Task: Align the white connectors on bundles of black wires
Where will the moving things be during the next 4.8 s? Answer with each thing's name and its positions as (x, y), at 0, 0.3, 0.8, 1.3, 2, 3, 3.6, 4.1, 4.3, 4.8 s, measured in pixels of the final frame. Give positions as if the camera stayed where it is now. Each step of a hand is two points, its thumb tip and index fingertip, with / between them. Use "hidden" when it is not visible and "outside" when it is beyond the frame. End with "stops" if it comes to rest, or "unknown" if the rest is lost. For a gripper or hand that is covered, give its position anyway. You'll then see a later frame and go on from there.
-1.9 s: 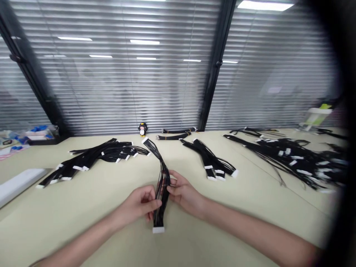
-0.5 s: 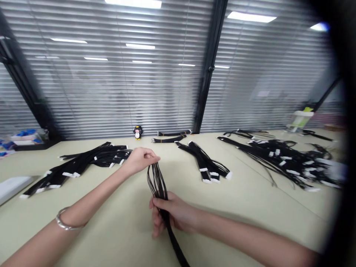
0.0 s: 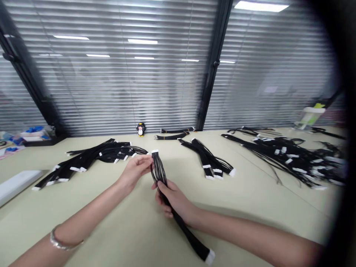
black wire bundle with white connectors: (171, 209) (162, 221) (164, 219) (165, 217) (164, 219) (167, 218) (167, 212) (167, 215) (169, 218) (174, 218)
left hand: (153, 159)/(155, 159) (151, 174)/(153, 176) (153, 182)/(155, 177) (149, 181)/(151, 177) (151, 180)/(152, 179) (148, 180)/(149, 179) (147, 178)/(148, 179) (149, 179)/(150, 180) (151, 180)/(152, 183) (146, 176)/(146, 178)
right hand: (159, 182)/(155, 188) (153, 187)/(152, 195) (154, 184)/(152, 186) (155, 182)/(150, 182) (155, 180)/(154, 187) (154, 192)/(152, 189) (154, 190)/(152, 187) (153, 187)/(151, 184) (154, 185)/(153, 186) (157, 179)/(157, 182)

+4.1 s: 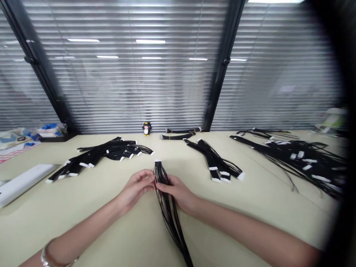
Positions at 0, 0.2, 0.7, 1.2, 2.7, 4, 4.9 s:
black wire bundle with white connectors: (171, 215) (173, 217) (178, 218) (179, 219) (164, 224) (163, 231) (165, 232)
left hand: (154, 178)/(155, 178) (156, 179)/(156, 181) (150, 175)/(150, 176) (153, 180)/(154, 181) (160, 183)/(161, 184) (157, 182)/(158, 180) (158, 184)/(158, 184)
right hand: (158, 185)/(156, 183) (158, 184)/(158, 185) (162, 178)/(161, 181) (165, 175)/(165, 179) (165, 174)/(166, 176) (159, 185)/(163, 179) (159, 188)/(161, 181)

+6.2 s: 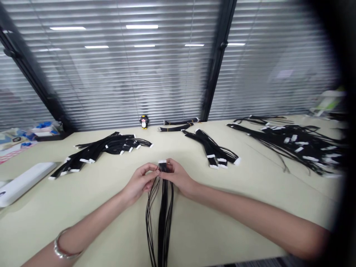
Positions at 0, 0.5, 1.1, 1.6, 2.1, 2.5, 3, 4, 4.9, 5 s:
black wire bundle with white connectors: (163, 215) (165, 205) (163, 203) (161, 205) (165, 207) (165, 209) (171, 211) (173, 210) (164, 211) (164, 212)
left hand: (158, 171)/(159, 171) (158, 171)/(157, 174) (155, 167)/(154, 172) (158, 170)/(155, 176) (159, 171)/(155, 178) (158, 171)/(158, 174) (158, 170)/(158, 175) (158, 170)/(160, 175) (154, 167)/(156, 173) (154, 167)/(156, 173)

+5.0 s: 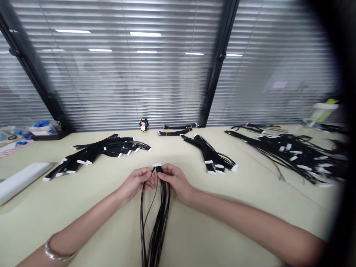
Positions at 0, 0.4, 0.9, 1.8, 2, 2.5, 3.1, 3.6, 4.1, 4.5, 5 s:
black wire bundle with white connectors: (161, 217) (161, 215) (157, 207) (156, 212) (160, 212) (159, 213) (159, 212) (155, 213) stops
left hand: (153, 171)/(155, 177) (157, 181)/(157, 177) (157, 174)/(157, 174) (154, 176)/(155, 177) (155, 176)/(155, 177) (158, 177)/(156, 176) (155, 175)/(152, 172) (158, 176)/(157, 176) (156, 175)/(155, 178) (157, 177)/(154, 180) (155, 176)/(152, 170)

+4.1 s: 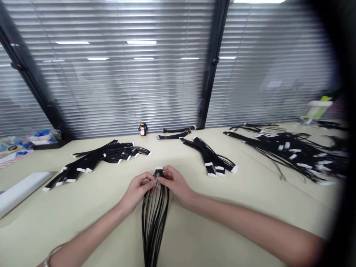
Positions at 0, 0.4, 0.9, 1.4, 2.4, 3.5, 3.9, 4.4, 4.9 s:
black wire bundle with white connectors: (155, 220) (155, 220) (157, 220) (158, 221) (150, 222) (147, 222) (147, 222) (145, 221) (144, 222)
left hand: (156, 180)/(155, 183) (157, 182)/(154, 186) (155, 181)/(151, 175) (157, 182)/(154, 175) stops

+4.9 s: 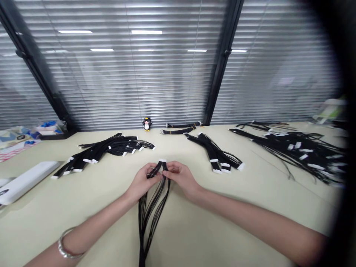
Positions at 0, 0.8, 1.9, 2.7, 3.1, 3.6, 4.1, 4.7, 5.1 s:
right hand: (165, 172)/(164, 168) (165, 173)/(163, 168) (166, 172)/(163, 169) (165, 172)/(165, 171) (165, 171)/(165, 175) (164, 172)/(164, 176) stops

